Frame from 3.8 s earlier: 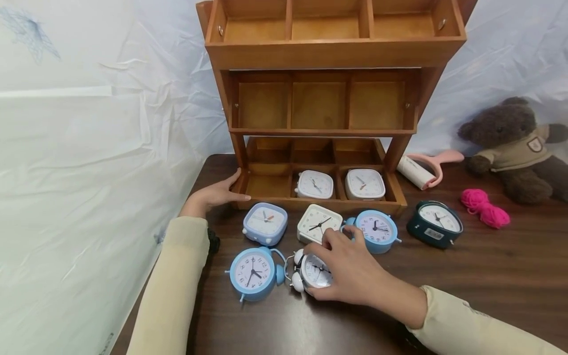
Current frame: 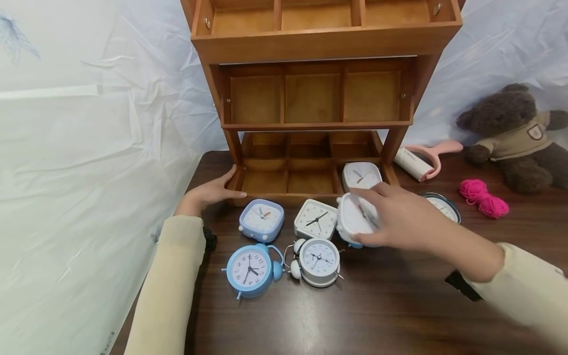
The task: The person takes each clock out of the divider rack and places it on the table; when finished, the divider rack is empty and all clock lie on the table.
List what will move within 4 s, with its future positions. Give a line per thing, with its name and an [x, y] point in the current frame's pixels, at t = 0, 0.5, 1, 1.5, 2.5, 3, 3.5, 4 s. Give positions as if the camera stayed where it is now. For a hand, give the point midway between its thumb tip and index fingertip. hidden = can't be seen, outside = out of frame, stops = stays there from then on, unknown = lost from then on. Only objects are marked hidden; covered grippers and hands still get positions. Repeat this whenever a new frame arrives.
white rounded square clock: [359, 218] [376, 262] [374, 262] [374, 261] [379, 262] stops
right hand: [354, 215] [369, 261] [367, 264] [366, 260] [349, 183] [349, 173] [351, 172] [356, 164]

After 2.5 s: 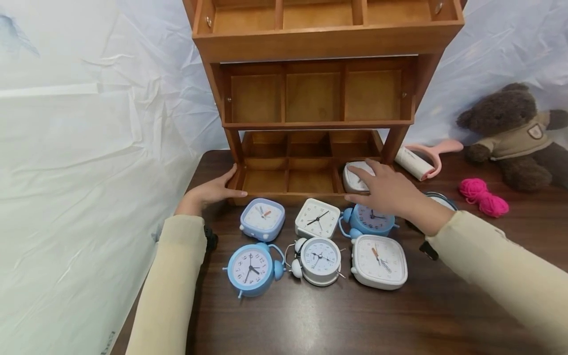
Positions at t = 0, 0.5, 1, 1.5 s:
right hand: [350, 183] [350, 172] [352, 171] [357, 164]

